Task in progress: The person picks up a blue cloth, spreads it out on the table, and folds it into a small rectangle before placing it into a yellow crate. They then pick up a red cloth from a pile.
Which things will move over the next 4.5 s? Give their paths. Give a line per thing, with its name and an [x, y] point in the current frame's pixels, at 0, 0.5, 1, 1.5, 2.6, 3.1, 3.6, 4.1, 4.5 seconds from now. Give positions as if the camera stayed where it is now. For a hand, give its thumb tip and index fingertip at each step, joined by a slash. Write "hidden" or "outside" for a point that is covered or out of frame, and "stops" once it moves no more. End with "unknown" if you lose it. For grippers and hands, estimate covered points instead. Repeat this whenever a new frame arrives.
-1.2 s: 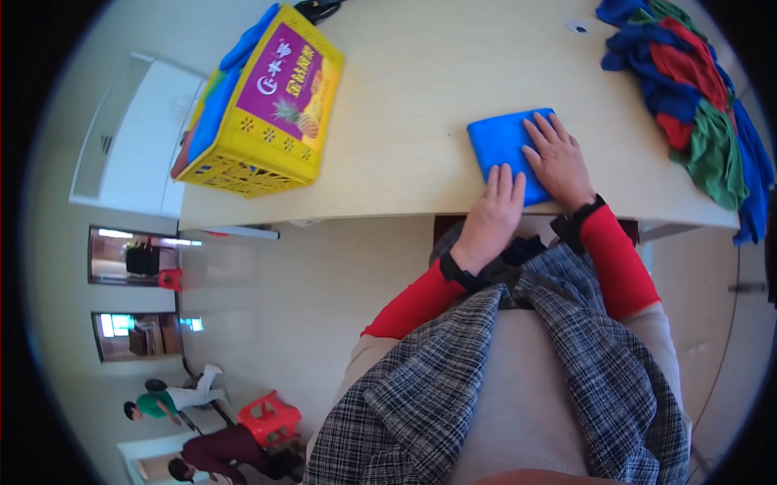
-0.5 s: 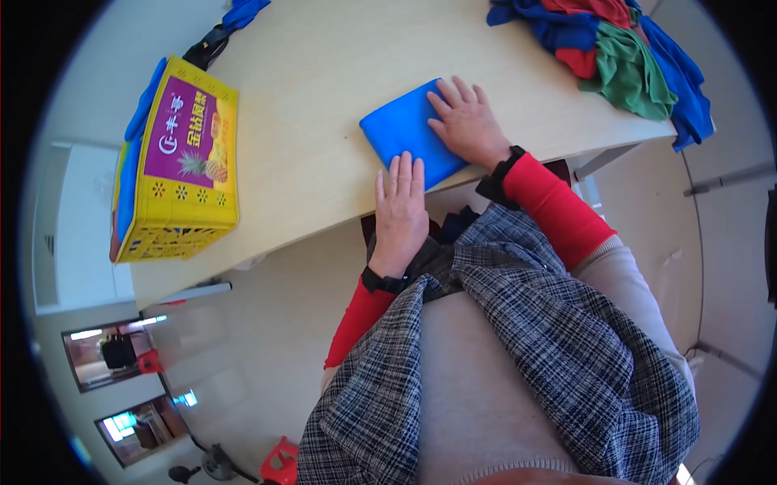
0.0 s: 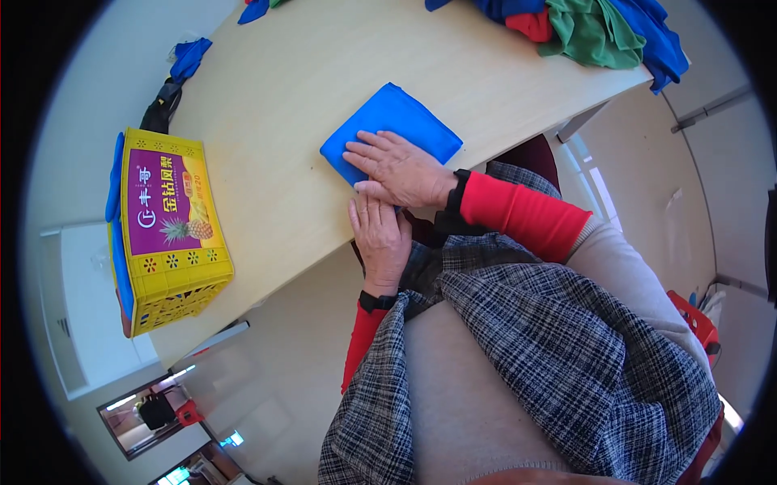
folded blue cloth: [391, 137] [377, 148] [380, 151] [380, 151] [356, 224] [201, 290] [68, 297] [130, 272] [116, 291]
left hand: [397, 212]/[382, 185] [394, 213]/[383, 182] [379, 188]/[363, 165] [382, 163]/[355, 139] [351, 240]/[364, 223] [197, 312]/[191, 284] [71, 313]/[75, 305] [125, 297]/[127, 299] [125, 317]/[125, 318]
right hand: [358, 191]/[348, 154] [388, 141]/[381, 108] [384, 136]/[378, 106] [380, 136]/[374, 107] [359, 219]/[336, 192] [397, 199]/[373, 176] [402, 194]/[381, 164] unknown

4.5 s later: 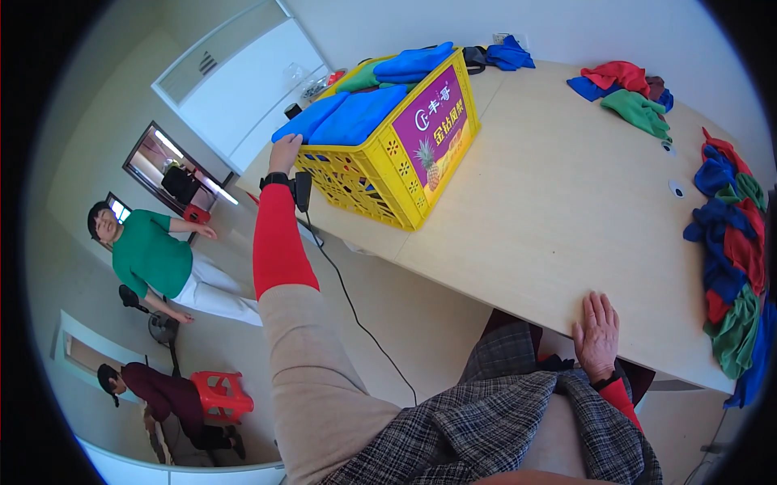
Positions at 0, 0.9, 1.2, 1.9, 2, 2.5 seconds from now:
red cloth: [745, 249] [745, 249] [749, 248] [755, 173] [720, 166] [609, 255]
left hand: [297, 135]/[293, 134] [555, 304]/[558, 302] [556, 304]/[558, 303] [553, 303]/[554, 302] [551, 302]/[550, 299] [522, 284]/[521, 278]

